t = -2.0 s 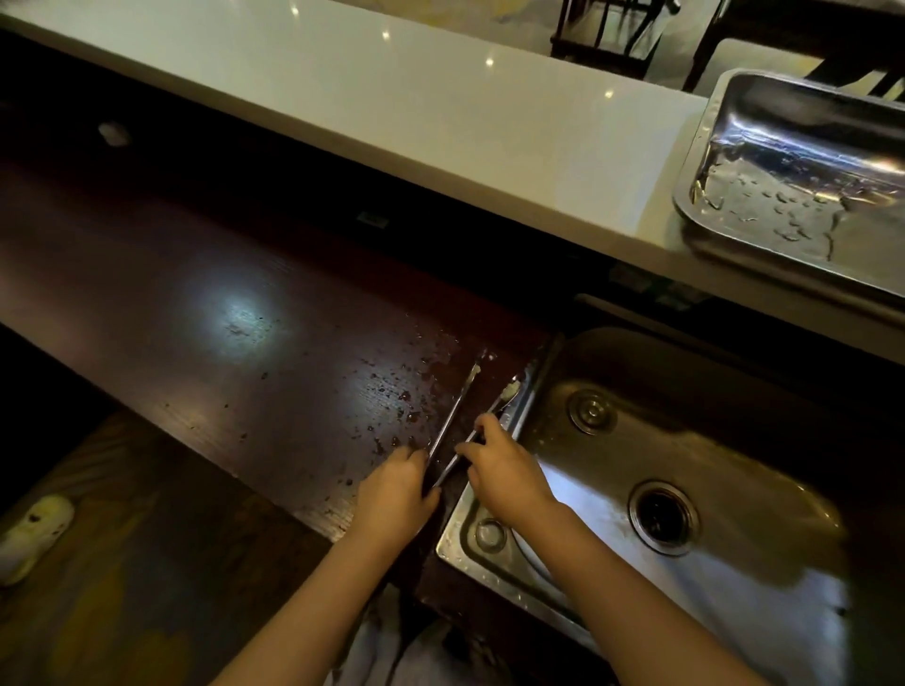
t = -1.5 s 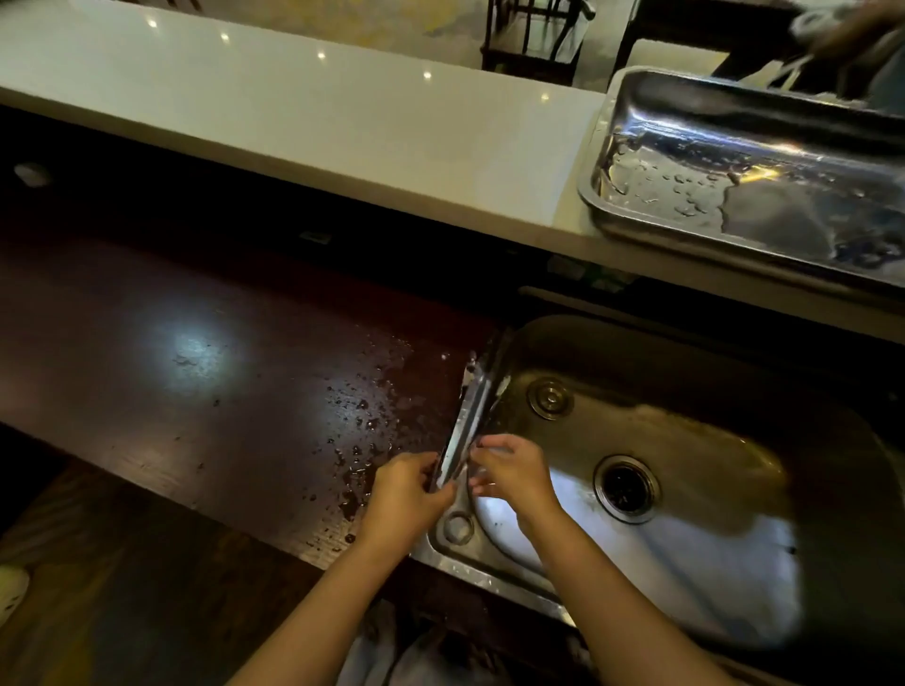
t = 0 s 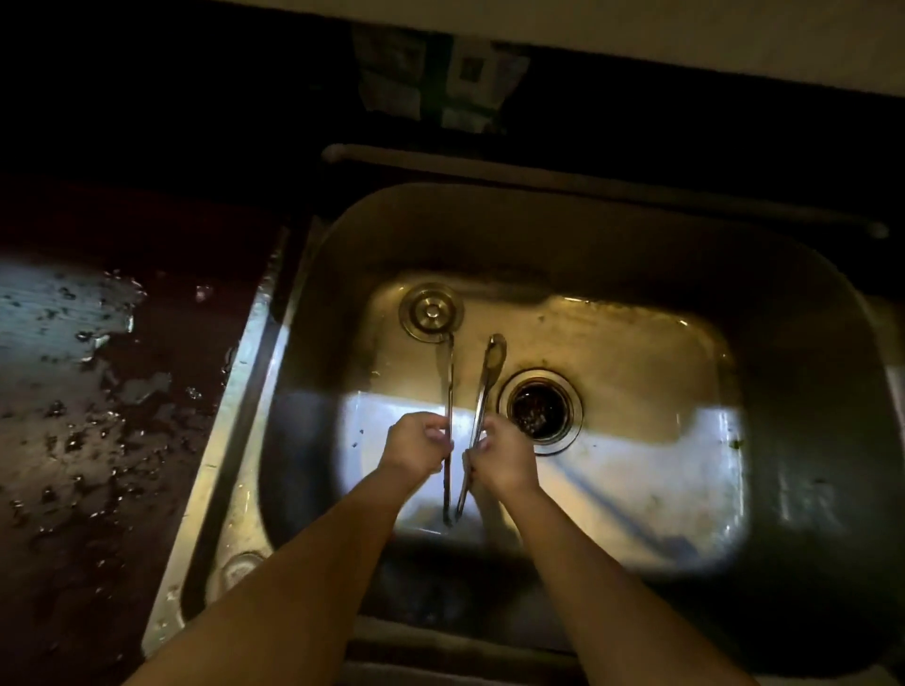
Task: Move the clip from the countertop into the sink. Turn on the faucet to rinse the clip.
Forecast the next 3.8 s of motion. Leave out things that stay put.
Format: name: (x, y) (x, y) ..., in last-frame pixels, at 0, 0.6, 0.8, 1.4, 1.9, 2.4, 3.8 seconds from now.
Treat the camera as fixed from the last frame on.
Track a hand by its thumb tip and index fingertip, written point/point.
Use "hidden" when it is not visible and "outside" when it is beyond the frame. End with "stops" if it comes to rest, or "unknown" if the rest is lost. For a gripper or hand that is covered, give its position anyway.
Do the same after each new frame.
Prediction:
metal tongs (clip): (464, 424) (477, 431) (477, 428) (477, 428) (477, 428) (477, 428) (553, 491)
left hand: (441, 438)/(451, 429) (474, 442)/(466, 422) (504, 480)/(489, 454) (587, 586)/(568, 507) (583, 588)/(568, 510) (527, 516)/(521, 490) (543, 510)/(539, 465)
right hand: (484, 450)/(469, 431) (509, 455)/(506, 453) (541, 488)/(543, 461) outside (874, 636)/outside (572, 520)/(572, 492) (574, 464)/(587, 462)

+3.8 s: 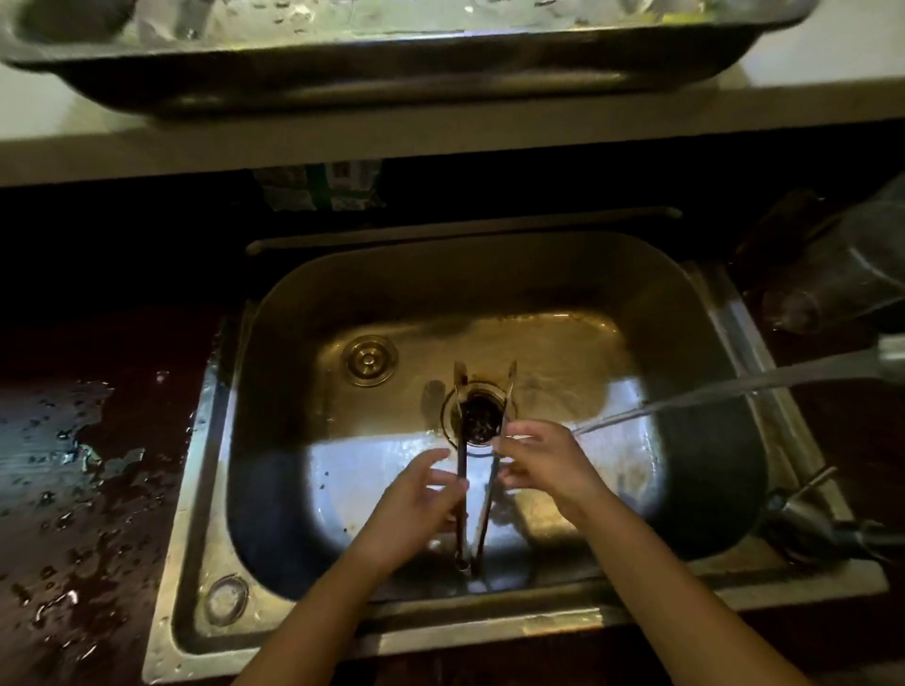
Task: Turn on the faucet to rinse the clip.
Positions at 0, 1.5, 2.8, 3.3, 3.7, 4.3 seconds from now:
metal tongs (clip): (478, 467) (575, 435) (605, 444) (558, 486) (553, 482) (579, 450)
left hand: (468, 482)/(463, 449) (569, 459)/(571, 474) (581, 493)/(592, 513) (534, 506)/(547, 539) (520, 505)/(525, 529) (551, 483)/(565, 512)
right hand: (489, 440)/(496, 434) (593, 517)/(552, 467) (603, 408)/(592, 429) (619, 495)/(582, 453) (624, 474)/(591, 425) (604, 496)/(571, 450)

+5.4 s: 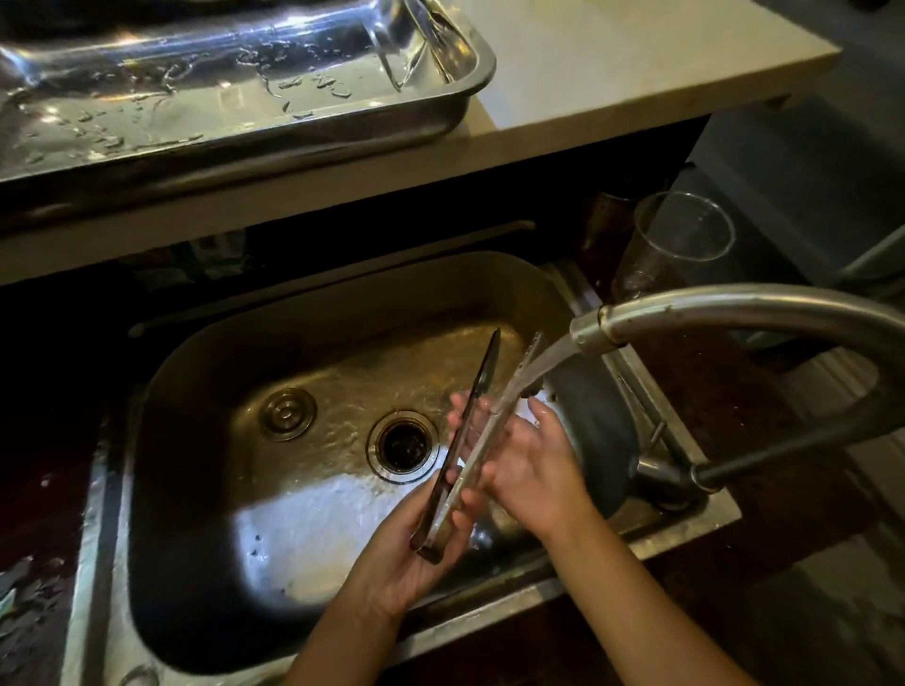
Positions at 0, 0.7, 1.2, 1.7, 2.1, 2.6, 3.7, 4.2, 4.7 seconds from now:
metal tongs (clip): (471, 446) (466, 493) (461, 497) (481, 458) (475, 487) (463, 488) (478, 450) (478, 424) (473, 459)
left hand: (458, 488)/(472, 453) (465, 516)/(483, 522) (458, 516)/(478, 519) (467, 505)/(484, 486) (470, 514)/(480, 532) (451, 516)/(465, 524) (476, 457)/(492, 466) (459, 470)/(454, 432) (485, 424)/(496, 442)
right hand: (509, 393)/(461, 396) (469, 406)/(502, 387) (485, 375)/(499, 391) (487, 386)/(508, 373) (468, 422)/(484, 393) (484, 416)/(499, 389) (496, 381)/(511, 352) (503, 355)/(518, 368) (509, 399)/(511, 369)

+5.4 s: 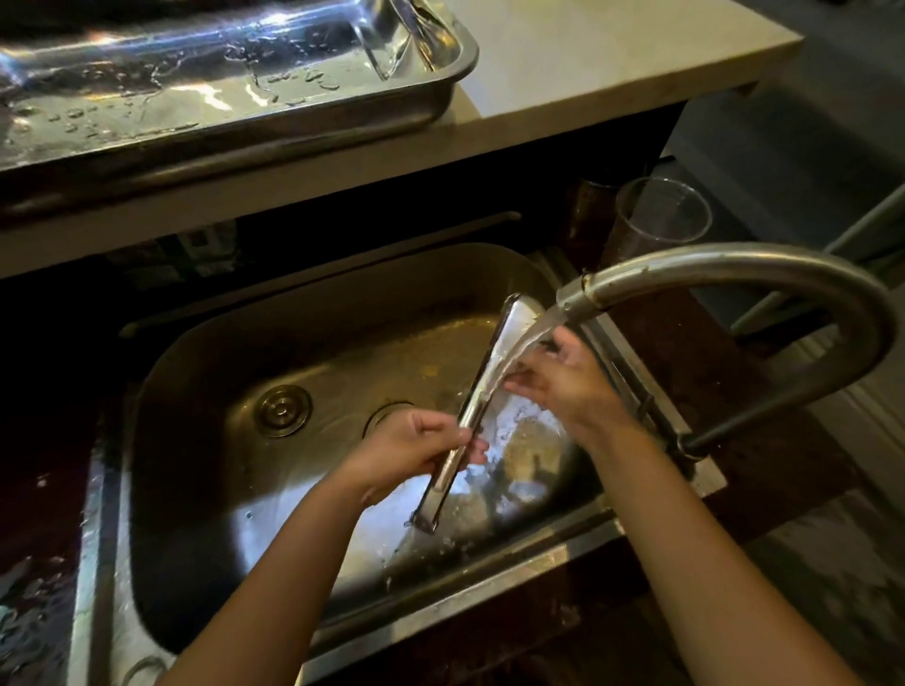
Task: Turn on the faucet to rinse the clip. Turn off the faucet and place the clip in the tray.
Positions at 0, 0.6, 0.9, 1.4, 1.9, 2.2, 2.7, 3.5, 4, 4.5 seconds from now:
metal tongs (clip): (472, 410) (485, 357) (482, 366) (470, 401) (372, 449) (331, 483) (323, 505) outside outside (184, 94)
metal faucet lever handle: (645, 407) (642, 400) (640, 396) (644, 431) (644, 431) (644, 431) (644, 431) hidden hidden hidden
left hand: (467, 433)/(486, 437) (475, 427)/(493, 428) (472, 435)/(491, 434) (460, 463)/(493, 465) (327, 476)/(387, 475) (309, 456)/(324, 468) (312, 480)/(318, 497) outside outside (158, 85)/(173, 104)
right hand: (512, 349)/(512, 325) (585, 417)/(599, 387) (582, 446)/(595, 396) (531, 429)/(540, 395) (378, 416)/(361, 433) (328, 435)/(332, 466) (323, 468)/(327, 496) outside outside (204, 83)/(206, 76)

